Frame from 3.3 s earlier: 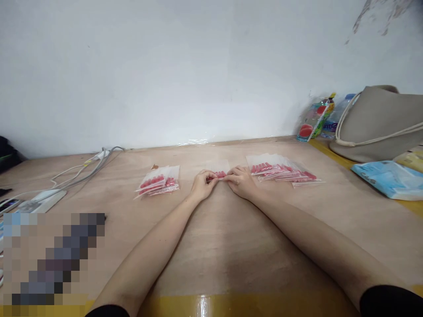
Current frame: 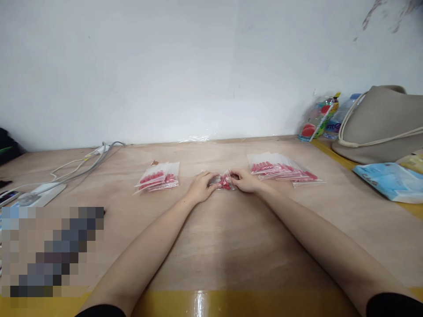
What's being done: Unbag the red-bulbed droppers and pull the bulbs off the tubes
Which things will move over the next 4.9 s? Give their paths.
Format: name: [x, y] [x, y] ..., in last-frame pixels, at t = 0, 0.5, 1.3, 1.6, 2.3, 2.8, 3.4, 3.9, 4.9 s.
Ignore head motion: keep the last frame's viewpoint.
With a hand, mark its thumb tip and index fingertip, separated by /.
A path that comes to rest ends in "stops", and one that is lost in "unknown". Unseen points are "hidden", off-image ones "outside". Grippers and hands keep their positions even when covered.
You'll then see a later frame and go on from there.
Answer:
clear zip bag: [223, 180] [223, 180] [219, 178] [216, 178] [212, 176] [212, 177] [213, 178] [216, 179] [214, 184]
bunch of red-bulbed droppers: hidden hidden [235, 180] [236, 180] [239, 177] [233, 177] [247, 164] [240, 171] hidden
left hand: [222, 185]/[220, 175] [222, 183]/[219, 174] [215, 182]/[214, 175] [213, 182]/[212, 176] [209, 181]/[207, 176] [210, 182]/[210, 175] [212, 182]/[212, 174] [216, 184]/[215, 176] [214, 189]/[215, 178]
right hand: [227, 179]/[226, 182] [229, 183]/[225, 180] [233, 184]/[229, 173] [235, 180]/[232, 177] [239, 175]/[241, 177] [240, 172]/[238, 173] [257, 156]/[261, 160] [247, 168]/[251, 172] [224, 187]/[225, 184]

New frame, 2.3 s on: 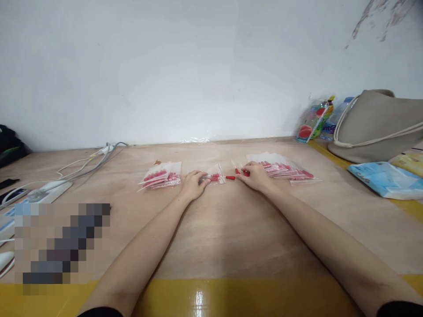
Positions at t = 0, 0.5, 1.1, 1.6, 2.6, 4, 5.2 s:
clear zip bag: [213, 175] [213, 176] [214, 176] [217, 177] [215, 181] [209, 187] [201, 186]
bunch of red-bulbed droppers: [239, 174] [233, 175] [246, 162] [239, 169] hidden [238, 167] [238, 167]
bunch of red-bulbed droppers: hidden hidden hidden hidden [220, 184] [235, 173] [241, 168]
left hand: [209, 180]/[208, 175] [211, 180]/[211, 174] [213, 181]/[213, 173] [217, 183]/[216, 175] [214, 187]/[215, 177] [208, 190]/[198, 189] [210, 188]/[208, 179]
right hand: [239, 174]/[241, 175] [239, 171]/[238, 172] [256, 156]/[260, 159] [247, 167]/[250, 171] [224, 185]/[225, 182] [242, 169]/[242, 168] [231, 179]/[230, 168]

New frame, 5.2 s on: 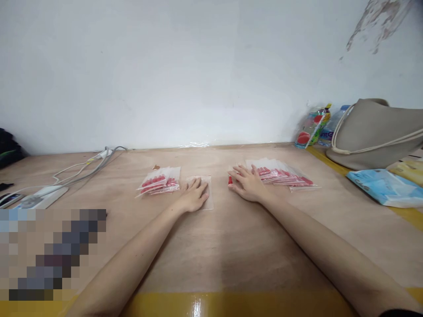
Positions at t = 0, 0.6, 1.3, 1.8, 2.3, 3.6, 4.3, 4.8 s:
clear zip bag: [200, 192] [200, 183] [192, 172] stops
clear zip bag: [153, 180] [153, 180] [157, 178] [165, 159] [214, 181] [214, 182] [223, 201] [219, 201]
left hand: [209, 194]/[207, 184] [214, 195]/[211, 191] [169, 185]/[164, 171] [165, 161]/[164, 152] [221, 193]/[220, 178] [216, 193]/[217, 195] [215, 199]/[219, 186] [214, 208]/[214, 197]
right hand: [230, 185]/[229, 174] [224, 194]/[225, 194] [226, 192]/[227, 194] [227, 192]/[228, 193] [226, 193]/[229, 188] [222, 191]/[221, 194] [241, 201]/[243, 205] [231, 205]/[223, 194]

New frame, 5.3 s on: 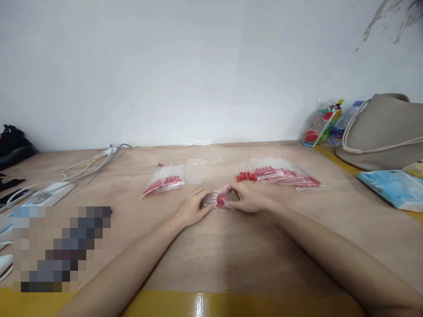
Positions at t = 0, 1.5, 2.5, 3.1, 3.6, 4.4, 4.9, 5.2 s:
clear zip bag: [219, 199] [218, 195] [217, 195] [217, 196] [220, 197] [211, 204] [208, 206] [201, 187]
bunch of red-bulbed droppers: [221, 197] [258, 157] [249, 171] [249, 171] [249, 171] hidden hidden hidden
bunch of red-bulbed droppers: hidden [218, 200] [218, 200] [220, 198] [225, 197] [248, 170] [247, 169] hidden
right hand: [227, 205]/[225, 197] [255, 159]/[256, 157] [227, 199]/[225, 194] [227, 204]/[226, 199] [228, 204]/[230, 198] [251, 168]/[243, 165] [240, 183]/[237, 179] [238, 183]/[237, 176]

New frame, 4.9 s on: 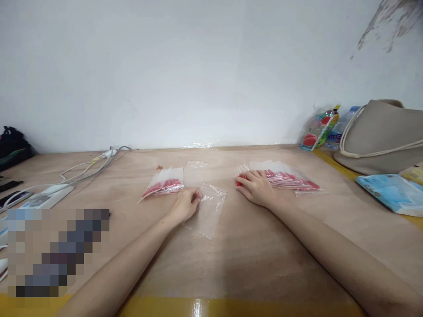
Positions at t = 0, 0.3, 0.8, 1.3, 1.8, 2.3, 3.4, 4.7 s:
clear zip bag: [208, 210] [200, 191] [195, 174] stops
clear zip bag: [156, 182] [156, 182] [155, 184] [149, 166] [212, 183] [215, 189] [216, 186] [215, 185]
left hand: [198, 199]/[201, 200] [194, 186]/[197, 180] [181, 168]/[177, 163] [151, 172]/[151, 168] [226, 182]/[222, 184] [215, 206]/[219, 188] [217, 202]/[218, 194] [222, 197]/[224, 200]
right hand: [239, 186]/[236, 182] [237, 186]/[236, 179] [239, 186]/[238, 181] [238, 186]/[236, 182] [238, 188]/[235, 187] [239, 184]/[239, 179] [233, 194]/[233, 197] [227, 197]/[225, 200]

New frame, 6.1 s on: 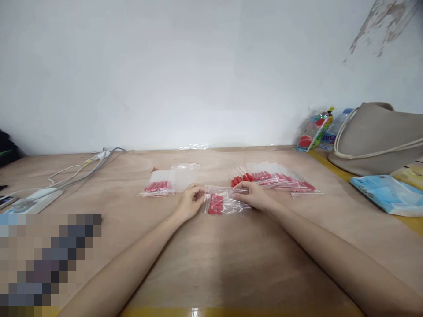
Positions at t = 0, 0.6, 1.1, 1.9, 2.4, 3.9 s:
bunch of red-bulbed droppers: hidden hidden [220, 202] [217, 196] [185, 156] [224, 179]
left hand: [209, 196]/[209, 194] [217, 207]/[221, 200] [220, 208]/[224, 199] [213, 197]/[215, 195] [180, 160]/[182, 157] [218, 218]/[221, 206]
right hand: [231, 197]/[233, 192] [240, 211]/[234, 204] [240, 209]/[234, 204] [241, 209]/[236, 202] [241, 210]/[235, 204] [239, 218]/[235, 208]

